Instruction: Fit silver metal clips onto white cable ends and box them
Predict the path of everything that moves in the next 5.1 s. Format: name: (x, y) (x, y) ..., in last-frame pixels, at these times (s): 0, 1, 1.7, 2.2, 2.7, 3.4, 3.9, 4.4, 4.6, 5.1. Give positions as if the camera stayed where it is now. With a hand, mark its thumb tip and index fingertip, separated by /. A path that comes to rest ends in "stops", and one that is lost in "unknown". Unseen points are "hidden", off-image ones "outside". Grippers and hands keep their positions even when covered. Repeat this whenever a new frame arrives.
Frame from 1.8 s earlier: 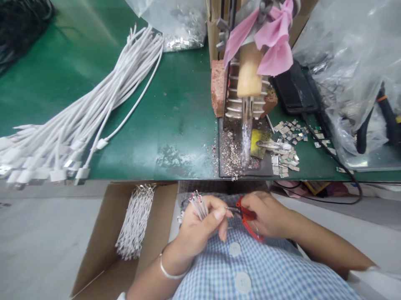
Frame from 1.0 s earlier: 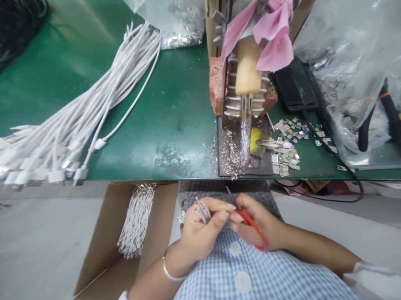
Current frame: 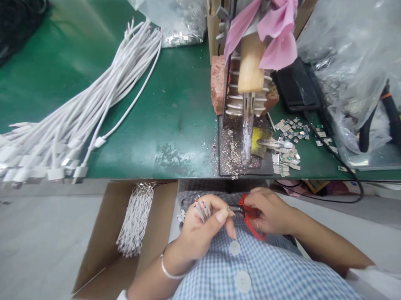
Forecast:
red-handled scissors: (246, 212) (248, 212) (247, 211) (250, 213) (252, 214) (248, 214) (257, 223) (368, 144) (370, 123) (390, 117)
small bunch of white cables: (202, 210) (203, 206) (203, 206) (204, 206) (204, 210) (204, 210) (202, 209) (204, 213) (205, 214) (215, 214)
left hand: (227, 212)/(229, 217) (227, 210)/(229, 218) (225, 210)/(229, 219) (228, 214)/(230, 222) (231, 218)/(229, 223) (230, 218)/(231, 221) (229, 210)/(230, 213) (233, 213)/(236, 214) (234, 214)/(240, 208) (237, 213)/(239, 208)
right hand: (246, 211)/(246, 212) (248, 209)/(246, 213) (248, 208)/(246, 211) (253, 208)/(251, 215) (255, 209)/(252, 214) (246, 213)/(248, 217) (245, 235)/(254, 218) (345, 154)/(356, 136) (372, 135)/(370, 124) (252, 210)/(256, 219)

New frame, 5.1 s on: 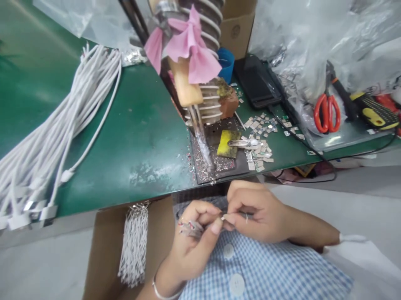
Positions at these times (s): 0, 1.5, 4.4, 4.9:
left hand: (217, 222)/(218, 216) (222, 222)/(222, 224) unknown
right hand: (228, 216)/(235, 224) (231, 213)/(245, 227) outside (283, 134)/(274, 136)

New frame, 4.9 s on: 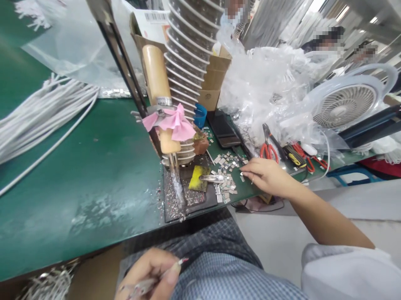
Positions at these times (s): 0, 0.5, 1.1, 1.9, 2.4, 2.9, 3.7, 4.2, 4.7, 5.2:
small bunch of white cables: hidden (143, 275) (157, 275) (146, 265) (148, 259) (144, 245) (144, 235) stops
silver metal connector clip: hidden (243, 203) (199, 250) (193, 242) (194, 238) (189, 225) (190, 215) stops
thin solder wire: hidden hidden hidden hidden (210, 266) (194, 234) (195, 223) stops
right hand: (245, 171)/(239, 173) (259, 203)/(240, 200) (207, 251)/(203, 245) unknown

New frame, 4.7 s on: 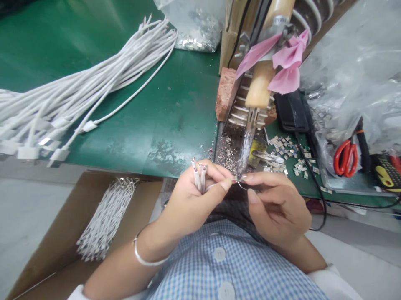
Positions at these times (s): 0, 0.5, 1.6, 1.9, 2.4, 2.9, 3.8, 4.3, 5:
right hand: (250, 196)/(254, 206) (250, 195)/(255, 205) (249, 195)/(252, 204) (249, 195)/(252, 203) (248, 195)/(250, 205) (249, 193)/(250, 201) (248, 191)/(250, 200) (246, 189)/(248, 198) (246, 195)/(248, 203)

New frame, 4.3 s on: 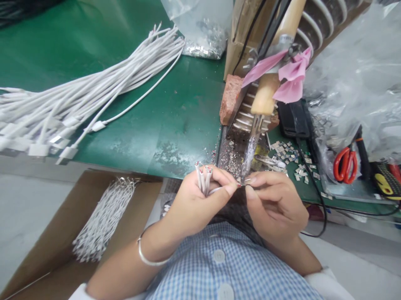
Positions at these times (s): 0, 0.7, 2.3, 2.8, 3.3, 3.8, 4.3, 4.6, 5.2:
small bunch of white cables: (204, 181) (204, 184) (221, 218) (224, 216) (203, 213) (213, 218) (206, 219) (202, 212) (216, 229)
silver metal connector clip: (246, 181) (245, 185) (245, 264) (220, 288) (220, 269) (228, 269) (221, 269) (217, 262) (233, 287)
left hand: (235, 188)/(233, 194) (233, 190)/(231, 197) (242, 227)/(222, 232) (234, 222)/(223, 225) (224, 203)/(220, 222) (233, 217)/(230, 229) (231, 217)/(226, 229) (228, 211)/(230, 214) (238, 224)/(232, 224)
right hand: (249, 191)/(251, 200) (249, 197)/(251, 205) (240, 227)/(238, 220) (239, 214)/(241, 217) (239, 215)/(238, 218) (249, 208)/(248, 217) (241, 216)/(244, 214) (238, 213)/(245, 227) (244, 215)/(246, 224)

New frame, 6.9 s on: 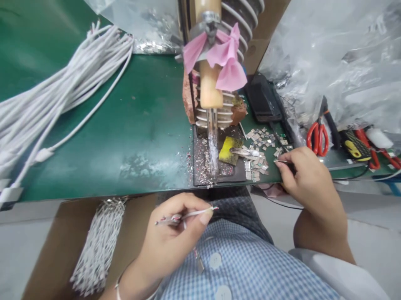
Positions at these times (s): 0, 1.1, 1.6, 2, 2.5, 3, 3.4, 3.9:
small bunch of white cables: (175, 219) (173, 212) (172, 196) (172, 192) (171, 191) (172, 194) stops
silver metal connector clip: (200, 264) (199, 259) (204, 235) (204, 230) (203, 231) (206, 232) (206, 235) (206, 239)
silver metal connector clip: (278, 162) (219, 203) (219, 185) stops
thin solder wire: hidden (234, 211) (221, 192) (223, 188) (222, 188) (221, 189) (221, 187) (220, 191)
left hand: (206, 212)/(207, 217) (208, 208)/(206, 217) (208, 191)/(207, 200) (208, 186)/(205, 194) (208, 186)/(206, 195) (209, 189)/(207, 199) stops
right hand: (279, 162)/(279, 163) (240, 209)/(230, 206) (231, 200)/(233, 205) (231, 197)/(235, 205) (230, 195)/(232, 203) (230, 197)/(232, 203) (229, 194)/(230, 201) (228, 198)/(229, 203)

